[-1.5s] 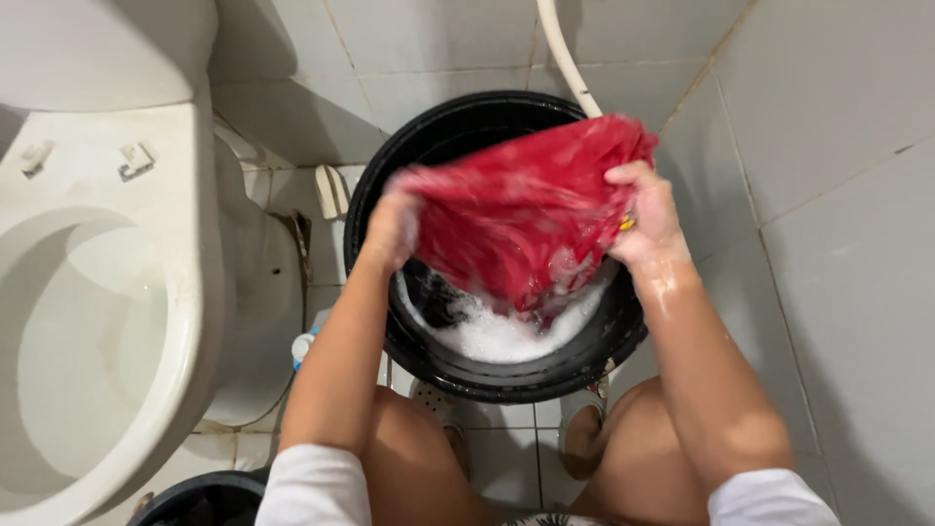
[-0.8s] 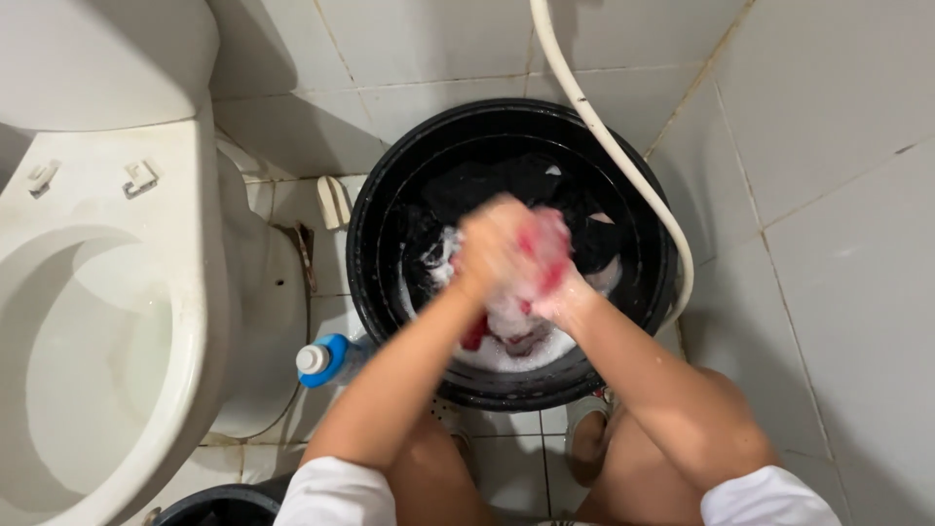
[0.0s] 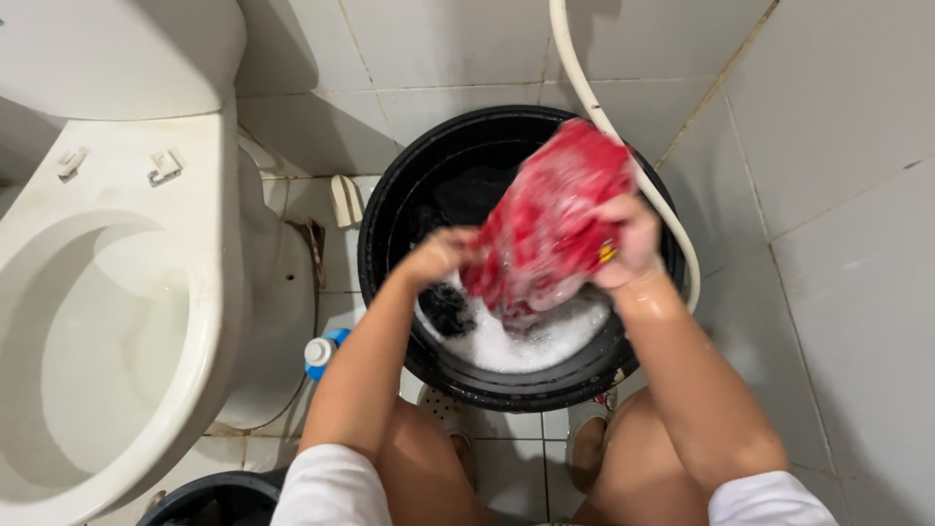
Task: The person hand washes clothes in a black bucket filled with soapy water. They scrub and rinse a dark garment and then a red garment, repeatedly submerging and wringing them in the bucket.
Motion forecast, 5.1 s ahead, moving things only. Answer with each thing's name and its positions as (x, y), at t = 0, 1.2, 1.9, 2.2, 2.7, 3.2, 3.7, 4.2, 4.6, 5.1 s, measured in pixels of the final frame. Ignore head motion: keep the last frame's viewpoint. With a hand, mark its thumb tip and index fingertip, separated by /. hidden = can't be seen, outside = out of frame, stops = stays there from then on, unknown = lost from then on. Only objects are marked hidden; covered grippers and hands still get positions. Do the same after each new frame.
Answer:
red garment with orange trim: (549, 222) (547, 204) (522, 244) (508, 251) (493, 209) (510, 241) (517, 222) (506, 225) (508, 225) (534, 220)
left hand: (483, 254)/(486, 234) (525, 321)/(507, 278) (542, 226)/(544, 203) (531, 229)/(521, 229) (420, 155)/(456, 153) (470, 291)/(463, 227) (515, 208)/(509, 181) (510, 192)/(503, 165) (472, 177)/(477, 139) (442, 196)/(454, 182)
right hand: (602, 201)/(568, 159) (576, 190)/(554, 153) (539, 196)/(520, 202) (516, 216)/(499, 220) (582, 165)/(554, 161) (567, 164)/(561, 148) (550, 195)/(537, 228) (528, 200)/(503, 201) (500, 224)/(487, 224) (663, 135)/(586, 147)

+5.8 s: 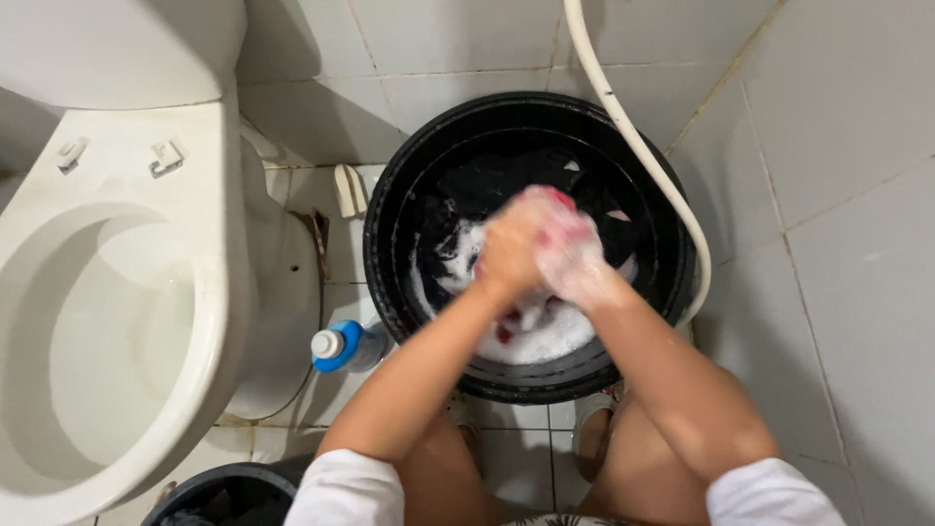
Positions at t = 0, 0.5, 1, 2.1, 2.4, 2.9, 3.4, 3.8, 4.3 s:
red garment with orange trim: (546, 245) (489, 237) (541, 237) (512, 247) (493, 244) (526, 193) (520, 246) (521, 213) (566, 193)
left hand: (557, 233)/(556, 216) (427, 199)/(431, 168) (495, 281)/(480, 220) (502, 176)/(508, 179) (437, 167)/(430, 128) (423, 167)/(436, 148) (538, 205)/(538, 182) (447, 187)/(430, 172) (488, 245)/(502, 234)
right hand: (541, 199)/(513, 204) (535, 221)/(522, 202) (575, 170)/(542, 160) (508, 266)/(498, 222) (509, 266)/(497, 243) (668, 126)/(583, 122) (547, 187)/(506, 188) (583, 166)/(549, 154) (639, 165)/(605, 125)

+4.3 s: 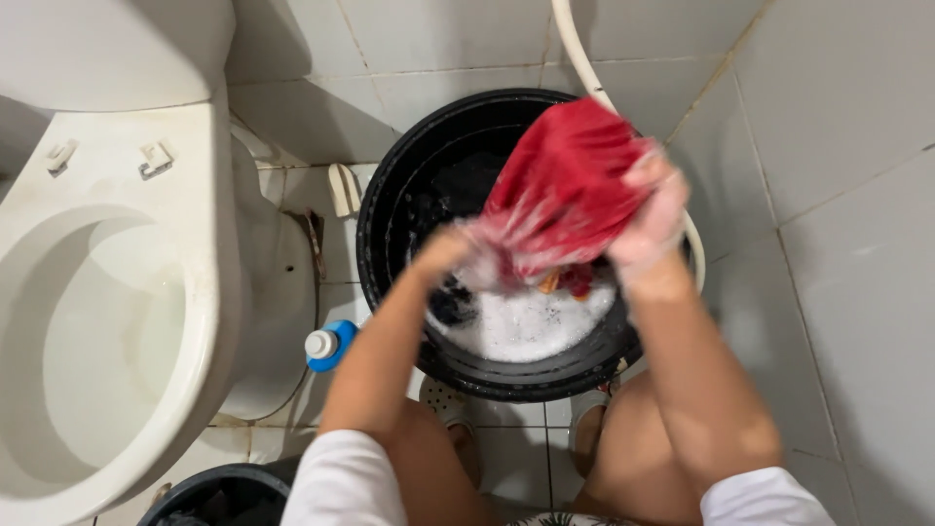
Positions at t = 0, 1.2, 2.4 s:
red garment with orange trim: (562, 197) (516, 237) (480, 186)
left hand: (486, 249)/(500, 237) (504, 191)/(511, 178) (426, 100)/(446, 89)
right hand: (633, 170)/(599, 131) (535, 186)/(516, 202) (477, 261)/(488, 239)

